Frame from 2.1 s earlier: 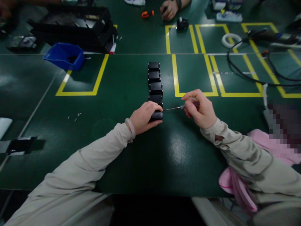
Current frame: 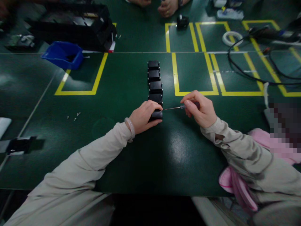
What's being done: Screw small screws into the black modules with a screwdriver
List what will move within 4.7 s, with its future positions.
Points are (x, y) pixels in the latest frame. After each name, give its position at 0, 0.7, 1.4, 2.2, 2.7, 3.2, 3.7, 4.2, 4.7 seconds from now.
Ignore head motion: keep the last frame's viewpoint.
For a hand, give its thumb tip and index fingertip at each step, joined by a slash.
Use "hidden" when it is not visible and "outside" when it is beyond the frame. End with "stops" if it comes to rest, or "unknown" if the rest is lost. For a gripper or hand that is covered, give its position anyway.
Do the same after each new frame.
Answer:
right hand: (184, 103)/(183, 104) (185, 101)/(183, 102) (184, 103)/(183, 104) (184, 102)/(184, 98) stops

